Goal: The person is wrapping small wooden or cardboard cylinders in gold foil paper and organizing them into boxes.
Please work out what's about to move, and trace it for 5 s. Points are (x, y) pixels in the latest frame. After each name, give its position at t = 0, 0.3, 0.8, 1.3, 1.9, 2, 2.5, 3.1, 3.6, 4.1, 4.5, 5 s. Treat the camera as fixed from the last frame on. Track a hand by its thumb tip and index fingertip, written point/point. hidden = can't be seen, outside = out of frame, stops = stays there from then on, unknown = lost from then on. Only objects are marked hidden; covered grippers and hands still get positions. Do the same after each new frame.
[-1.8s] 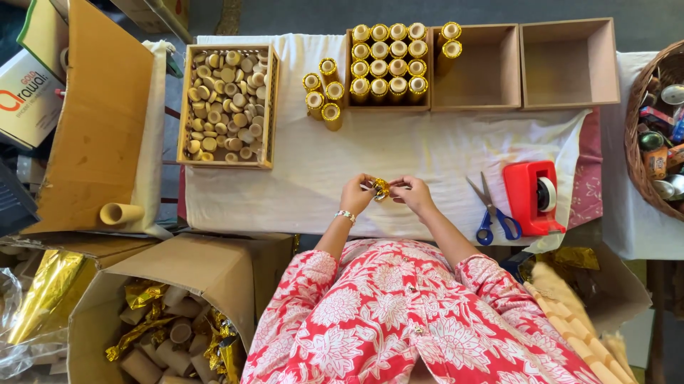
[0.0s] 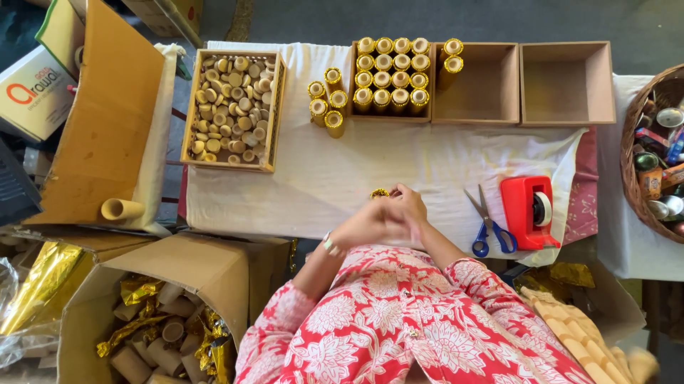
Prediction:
round wooden cap: hidden hidden hidden hidden hidden hidden hidden hidden (334, 167) (381, 191) stops

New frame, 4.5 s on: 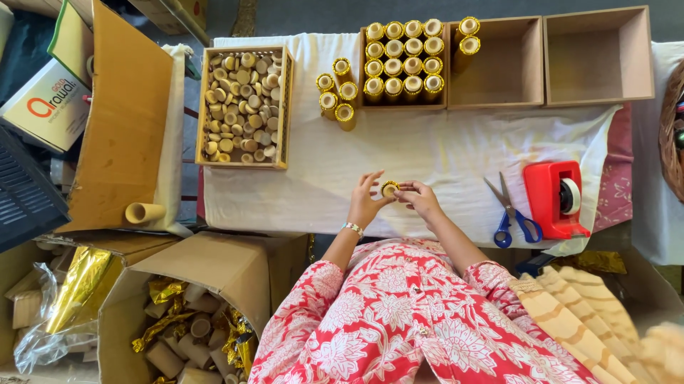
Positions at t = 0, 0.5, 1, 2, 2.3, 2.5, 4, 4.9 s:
gold foil-wrapped tube: (390, 191) (390, 192) (392, 192) (388, 188) (389, 191) (389, 192) (467, 79) (459, 74)
round wooden cap: (390, 190) (390, 191) (392, 189) (388, 184) (389, 189) (388, 191) (468, 77) (462, 69)
left hand: (393, 197)/(385, 173) (385, 191)/(384, 183) (388, 190)/(380, 180) (387, 187)/(379, 173) (390, 188)/(378, 176) (392, 189)/(371, 175) (361, 209)/(359, 198) (361, 212)/(358, 195)
right hand: (397, 192)/(399, 186) (396, 190)/(398, 187) (396, 189)/(399, 186) (391, 190)/(398, 184) (383, 201)/(398, 179) (383, 206)/(395, 177) (454, 85)/(477, 73) (438, 127)/(441, 124)

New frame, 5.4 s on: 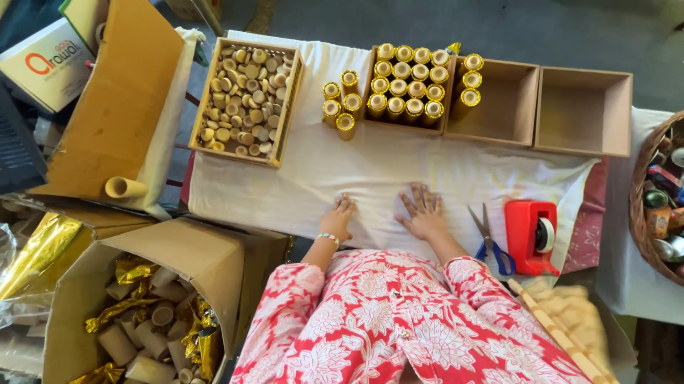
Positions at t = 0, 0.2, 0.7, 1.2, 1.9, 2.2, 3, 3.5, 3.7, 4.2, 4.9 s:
plain cardboard tube: (162, 315) (162, 315) hidden hidden (151, 323) (129, 329) (341, 202) (399, 204) (398, 204) stops
left hand: (350, 234)/(350, 201) (315, 213)/(305, 192) (133, 286)/(132, 290) (154, 297)/(148, 305) (169, 309)/(159, 319) (126, 320)/(122, 331) (356, 209)/(339, 180) (331, 196)/(321, 176) (223, 208)/(214, 199) (201, 291)/(189, 281) (202, 290)/(208, 283)
right hand: (395, 217)/(400, 191) (394, 218)/(399, 191) (394, 224)/(400, 198) (393, 221)/(399, 195) (394, 223)/(401, 197) (395, 224)/(401, 197) (382, 224)/(392, 196) (390, 212)/(398, 193) stops

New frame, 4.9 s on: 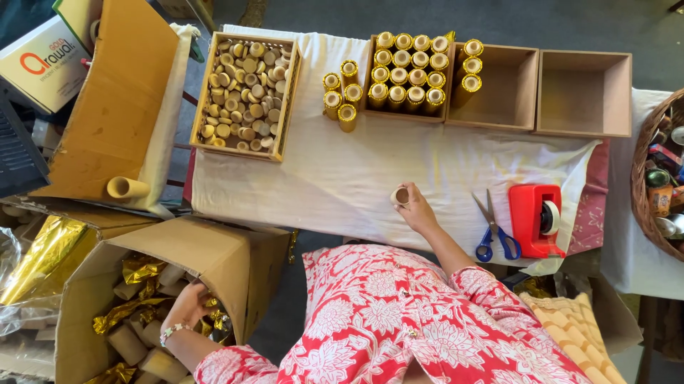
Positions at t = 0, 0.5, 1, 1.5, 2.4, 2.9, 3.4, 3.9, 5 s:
gold and silver foil sheet: hidden (156, 296) (108, 289) (344, 179) (389, 203) (386, 194) (390, 196) (392, 198) (375, 204)
left hand: (209, 283)/(214, 276) (143, 293)/(141, 296) (109, 304)/(94, 299) (322, 191)/(328, 186) (372, 208)/(374, 201) (368, 201)/(366, 195) (386, 208)/(380, 200) (389, 208)/(387, 209) (339, 195)/(327, 186)
right hand: (394, 206)/(402, 187) (394, 205)/(401, 187) (395, 206)/(402, 187) (391, 204)/(409, 175) (403, 201)/(404, 193) (403, 196)/(415, 191) (397, 201)/(398, 195) (398, 200)/(399, 197) (420, 195)/(429, 192)

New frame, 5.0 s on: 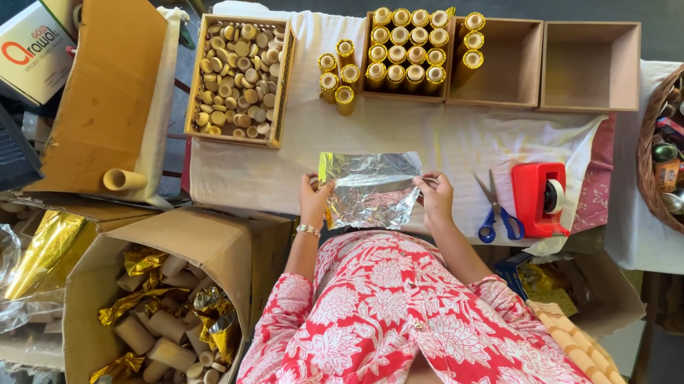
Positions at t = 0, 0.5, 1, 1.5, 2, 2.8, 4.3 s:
plain cardboard tube: hidden hidden (401, 180) (411, 179) (429, 169) (442, 154) (401, 187)
gold and silver foil sheet: (370, 190) (365, 194) (335, 176) (351, 178) (357, 169) (383, 145) (410, 181)
left hand: (332, 182)/(321, 174) (317, 186)/(318, 186) (325, 211)/(298, 174) (337, 206)/(316, 171) (351, 195)/(324, 164) (388, 158)/(355, 126) (372, 194)/(370, 183)
right hand: (416, 179)/(424, 175) (414, 177)/(418, 169) (405, 182)/(405, 158) (405, 185)/(416, 168) (424, 176)/(444, 171) (450, 161)/(444, 152) (401, 203)/(409, 181)

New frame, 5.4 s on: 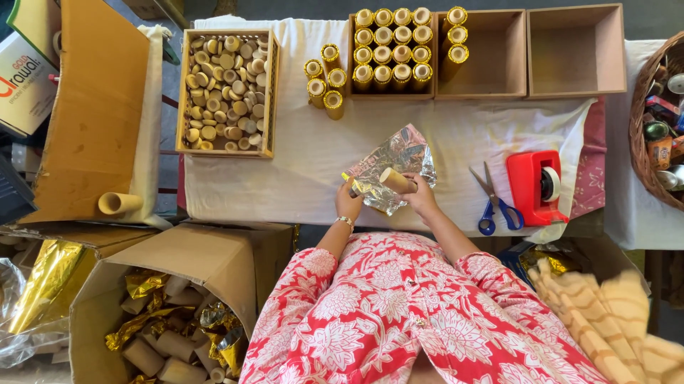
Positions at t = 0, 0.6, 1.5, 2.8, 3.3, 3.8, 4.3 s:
plain cardboard tube: (397, 181) (395, 192) (383, 186) (372, 191) stops
gold and silver foil sheet: (392, 165) (394, 167) (377, 153) (373, 152) stops
left hand: (364, 195)/(355, 175) (367, 196)/(365, 189) (366, 205)/(362, 189) (361, 205)/(354, 180) (360, 212)/(360, 184) (362, 209)/(362, 187) (358, 203)/(359, 184)
right hand: (397, 198)/(402, 176) (397, 205)/(401, 182) (385, 199)/(392, 179) (382, 202)/(372, 180) (381, 201)/(372, 181) (381, 211)/(373, 182) (387, 205)/(379, 180)

